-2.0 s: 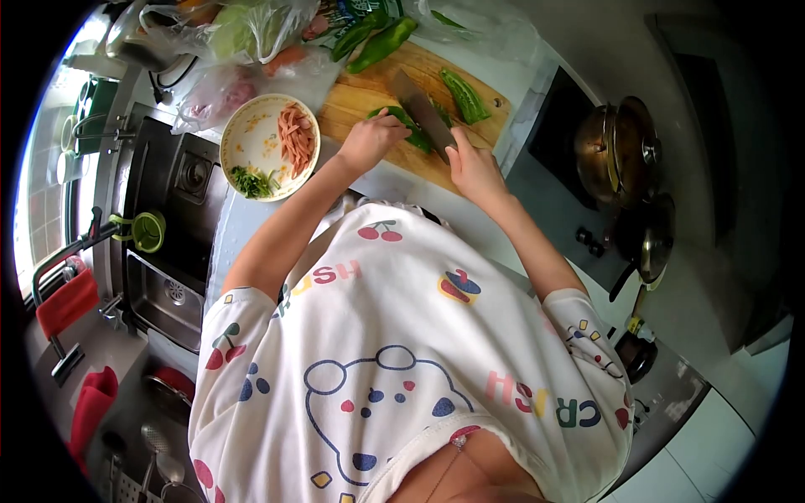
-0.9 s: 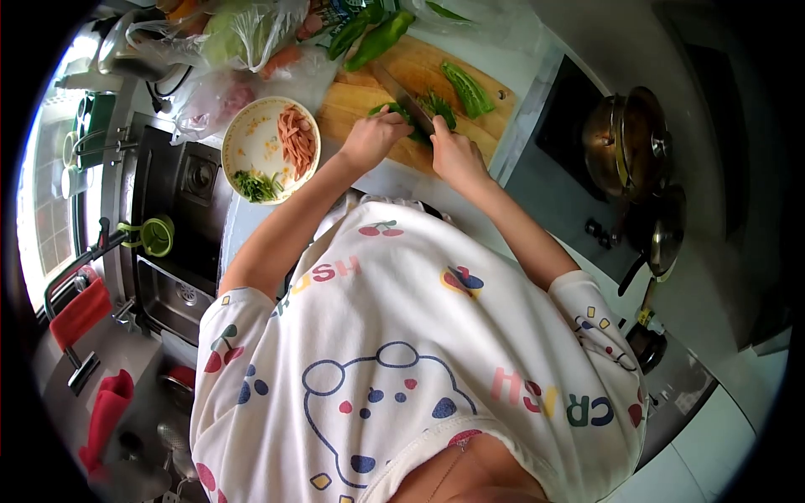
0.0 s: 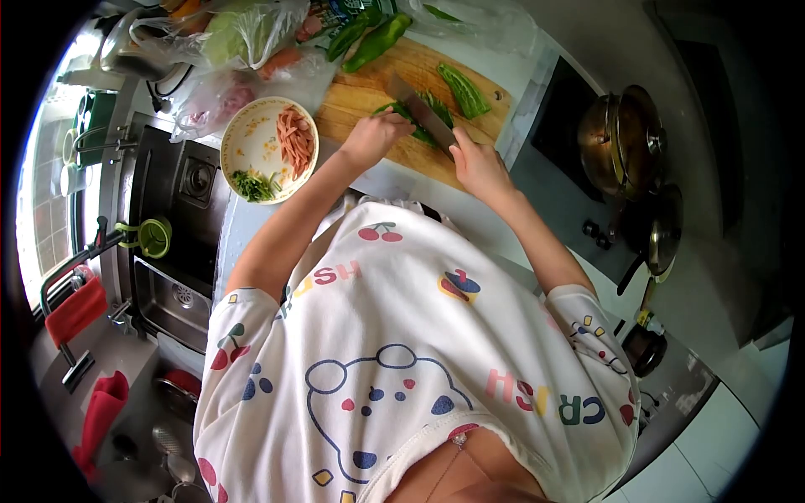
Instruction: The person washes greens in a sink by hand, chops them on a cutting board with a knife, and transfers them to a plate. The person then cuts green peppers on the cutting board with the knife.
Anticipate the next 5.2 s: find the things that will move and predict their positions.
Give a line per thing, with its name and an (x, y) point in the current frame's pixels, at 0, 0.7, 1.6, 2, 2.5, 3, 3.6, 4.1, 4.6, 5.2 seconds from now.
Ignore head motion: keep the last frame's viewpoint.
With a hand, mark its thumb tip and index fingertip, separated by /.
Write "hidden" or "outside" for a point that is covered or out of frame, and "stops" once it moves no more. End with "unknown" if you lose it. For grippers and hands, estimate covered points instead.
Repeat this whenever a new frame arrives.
cleaver with wooden handle: (424, 116) (417, 116) (426, 106) (422, 117) (416, 113) (414, 110) (417, 112) (417, 117) (406, 110) (435, 103)
right hand: (453, 149)/(455, 135) (441, 145)/(443, 128) (450, 141)/(454, 121) (448, 151)/(451, 135) (444, 149)/(444, 130) (438, 147)/(440, 128) (445, 148)/(448, 137) (445, 153)/(447, 140) (438, 146)/(434, 125) (447, 130)/(457, 112)

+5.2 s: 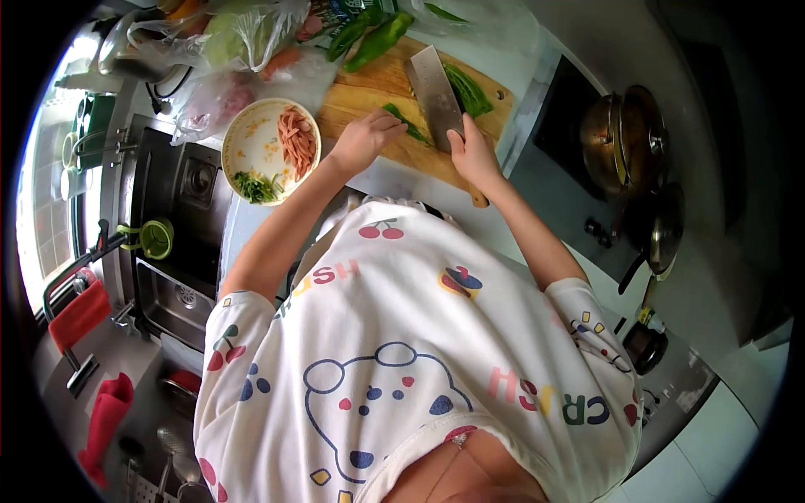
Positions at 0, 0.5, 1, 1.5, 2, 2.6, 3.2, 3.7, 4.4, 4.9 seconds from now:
cleaver with wooden handle: (438, 103) (415, 113) (409, 115) (427, 105) (429, 115) (422, 117) (437, 100) (421, 111) (411, 105) (421, 105)
right hand: (450, 131)/(460, 112) (444, 150)/(446, 132) (442, 151)/(441, 136) (440, 134)/(449, 119) (451, 149)/(457, 133) (446, 153)/(450, 135) (442, 127)/(455, 111) (444, 150)/(450, 136) (431, 143)/(438, 125) (440, 143)/(450, 124)

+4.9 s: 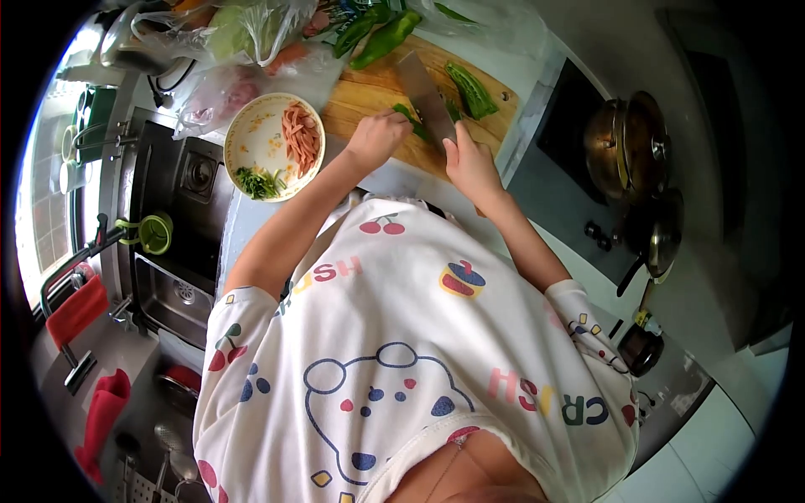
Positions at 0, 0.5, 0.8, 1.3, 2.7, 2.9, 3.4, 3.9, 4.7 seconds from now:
right hand: (445, 143)/(455, 124) (442, 147)/(449, 130) (436, 140)/(442, 123) (447, 123)/(460, 107) (440, 130)/(450, 114) (446, 128)/(454, 114) (442, 148)/(448, 131) (437, 145)/(444, 134) (442, 138)/(449, 124)

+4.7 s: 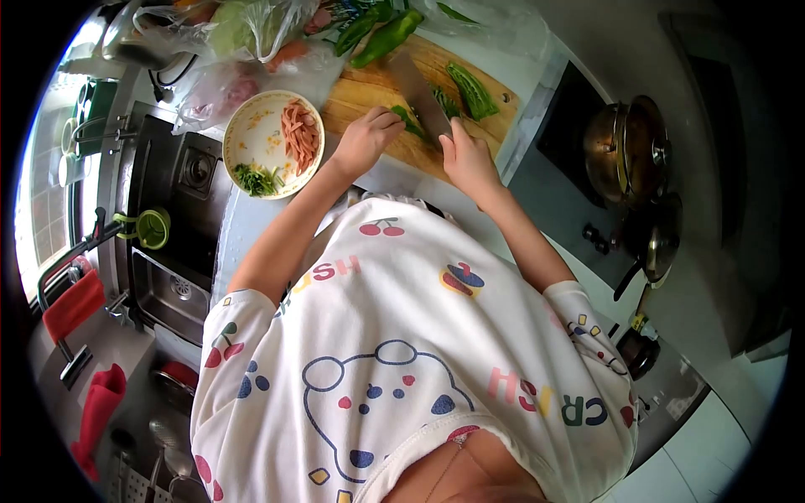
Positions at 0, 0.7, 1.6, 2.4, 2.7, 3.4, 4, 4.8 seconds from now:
cleaver with wooden handle: (424, 102) (409, 111) (431, 97) (407, 109) (397, 102) (416, 101) (408, 109) (413, 93)
right hand: (441, 139)/(449, 124) (438, 145)/(444, 135) (447, 129)/(455, 116) (436, 143)/(441, 130) (426, 132)/(430, 121) (439, 135)/(446, 128) (435, 143)/(443, 137) (429, 125)/(438, 118)

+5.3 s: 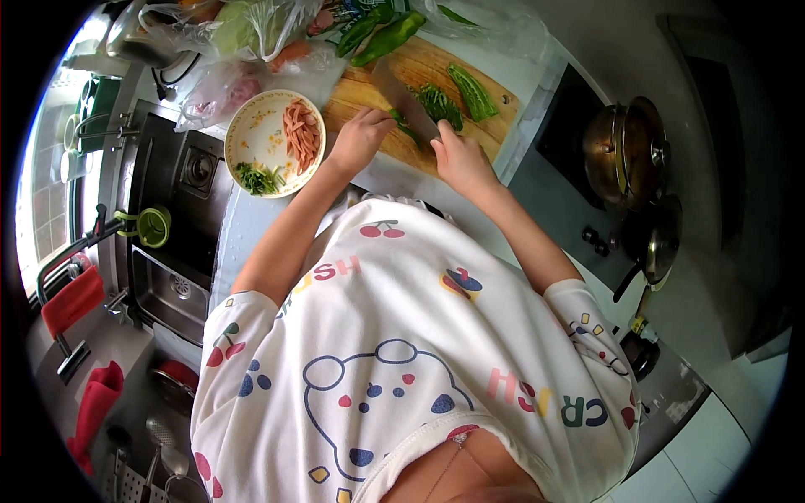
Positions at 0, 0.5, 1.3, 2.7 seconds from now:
right hand: (433, 144)/(439, 129) (431, 146)/(438, 137) (427, 124)/(437, 116) (425, 144)/(433, 134)

